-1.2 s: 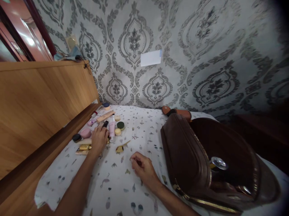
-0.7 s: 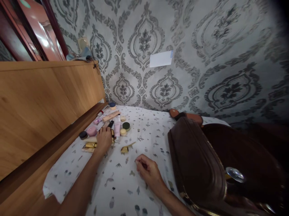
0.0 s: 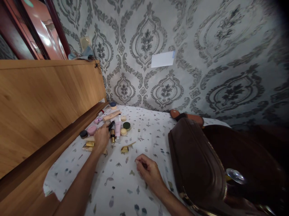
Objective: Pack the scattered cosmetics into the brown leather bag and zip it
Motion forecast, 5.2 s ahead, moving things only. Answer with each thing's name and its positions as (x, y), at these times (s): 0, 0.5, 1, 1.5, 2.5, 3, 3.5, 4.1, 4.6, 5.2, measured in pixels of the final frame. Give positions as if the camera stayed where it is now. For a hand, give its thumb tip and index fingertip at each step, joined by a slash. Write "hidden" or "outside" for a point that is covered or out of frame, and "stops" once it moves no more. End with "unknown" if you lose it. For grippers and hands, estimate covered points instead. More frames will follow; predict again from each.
black tube with silver cap: (111, 126) (140, 145) (144, 148) (146, 148) (146, 149) stops
cream tube with silver cap: (89, 149) (89, 149) (89, 149) (89, 149) (89, 149) (89, 149) (89, 149) (89, 149) (89, 149) (117, 154)
white tube with dark cap: hidden hidden (119, 120) (119, 120) (119, 120) (119, 120) (120, 118) (114, 109) (118, 137) (121, 145)
left hand: (106, 128)/(107, 127) (128, 138)/(129, 139) (139, 165)/(136, 160) (108, 149)/(110, 149) (103, 138)/(104, 136) (105, 141)/(108, 136) (120, 121)/(119, 120) (118, 111)/(118, 112) (121, 137)/(120, 136) (108, 155)/(109, 156)
right hand: (134, 160)/(137, 167) (140, 154)/(138, 150) (141, 152)/(143, 153) (138, 155)/(143, 153) (137, 156)/(141, 153) (137, 156)/(141, 154) (137, 156)/(141, 154) (139, 156)/(141, 153) (139, 157)/(140, 150) (140, 160)/(140, 151)

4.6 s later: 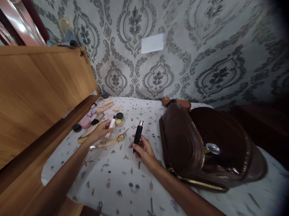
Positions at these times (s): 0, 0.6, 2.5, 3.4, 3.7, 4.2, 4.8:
black tube with silver cap: (138, 135) (138, 136) (145, 152) (144, 151) (143, 151) (150, 138) (177, 96)
cream tube with silver cap: (106, 143) (110, 141) hidden hidden hidden (227, 134) (227, 134)
white tube with dark cap: (111, 127) (114, 136) stops
left hand: (114, 127)/(113, 126) (102, 145)/(103, 145) (236, 127)/(233, 124) (228, 133)/(222, 131) (222, 134)/(228, 127) (164, 123)/(160, 123) (173, 82)/(163, 85)
right hand: (131, 142)/(132, 137) (132, 145)/(133, 137) (135, 154)/(136, 145) (136, 154)/(137, 146) (136, 155)/(138, 146) (141, 147)/(140, 138) (137, 154)/(139, 137)

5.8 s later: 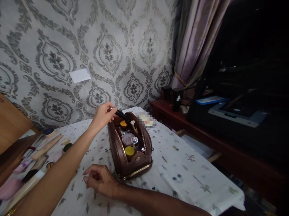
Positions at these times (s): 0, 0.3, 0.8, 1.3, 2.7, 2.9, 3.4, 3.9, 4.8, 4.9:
black tube with silver cap: (121, 114) (118, 113) (125, 115) (128, 120) hidden hidden hidden hidden hidden hidden
left hand: (117, 109)/(115, 111) (112, 109)/(111, 107) (120, 111)/(121, 110) (127, 117)/(131, 119) (130, 122)/(128, 122) (131, 121)/(129, 121) (131, 120)/(128, 121) (122, 117)/(124, 119) (60, 182)/(61, 177) (58, 183)/(60, 180)
right hand: (80, 179)/(82, 177) (80, 182)/(82, 179) (81, 180)/(84, 181) (81, 178)/(84, 181) (83, 179)/(85, 184) (83, 180)/(85, 184) (84, 180)/(85, 185) (82, 178)/(85, 184) (81, 175)/(82, 181) (80, 176)/(82, 182)

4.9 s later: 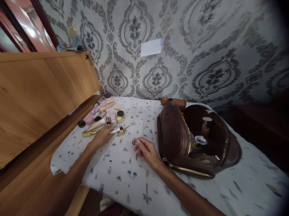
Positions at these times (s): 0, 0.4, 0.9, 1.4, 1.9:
white tube with dark cap: (116, 130) (123, 127) (132, 133) (131, 130) (132, 130)
left hand: (115, 134)/(115, 132) (124, 128)/(124, 128) (126, 124)/(127, 128) (124, 124)/(125, 124) (123, 124)/(122, 122)
right hand: (136, 139)/(133, 144) (131, 140)/(128, 138) (135, 140)/(137, 142) (140, 137)/(140, 137) (143, 137)/(141, 135)

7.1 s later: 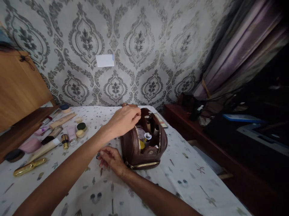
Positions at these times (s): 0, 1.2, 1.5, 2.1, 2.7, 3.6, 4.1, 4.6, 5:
gold long-pronged hair clip: (83, 148) (83, 148) (83, 148) (83, 148) (83, 148) (83, 148) (83, 148) (86, 148) (91, 154)
left hand: (140, 116)/(140, 119) (151, 118)/(152, 119) (152, 115)/(151, 118) (147, 117)/(146, 120) (147, 115)/(148, 115) (149, 117)/(152, 117) (83, 139)/(83, 141) (87, 150)/(84, 153) (93, 156)/(93, 154)
right hand: (99, 151)/(99, 154) (100, 152)/(100, 159) (101, 153)/(100, 158) (99, 153)/(100, 159) (100, 153)/(100, 159) (98, 153)/(98, 156) (97, 152)/(97, 154) (98, 152)/(97, 154) (102, 148)/(99, 148)

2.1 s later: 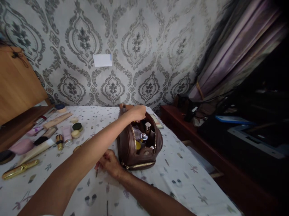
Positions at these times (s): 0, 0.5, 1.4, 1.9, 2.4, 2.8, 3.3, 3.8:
gold long-pronged hair clip: (77, 149) (77, 149) (77, 149) (77, 149) (81, 148) (86, 155) (88, 155) (93, 140)
left hand: (143, 117)/(142, 121) (143, 115)/(144, 115) (144, 117)/(148, 118) (78, 139)/(78, 142) (82, 151)/(78, 154) (88, 157)/(88, 155) (87, 159)/(89, 152) (89, 142)/(89, 138)
right hand: (94, 154)/(95, 160) (95, 154)/(95, 159) (93, 153)/(94, 157) (92, 153)/(93, 155) (93, 153)/(92, 155) (97, 148)/(95, 148) (96, 149)/(96, 152) (101, 145)/(98, 147)

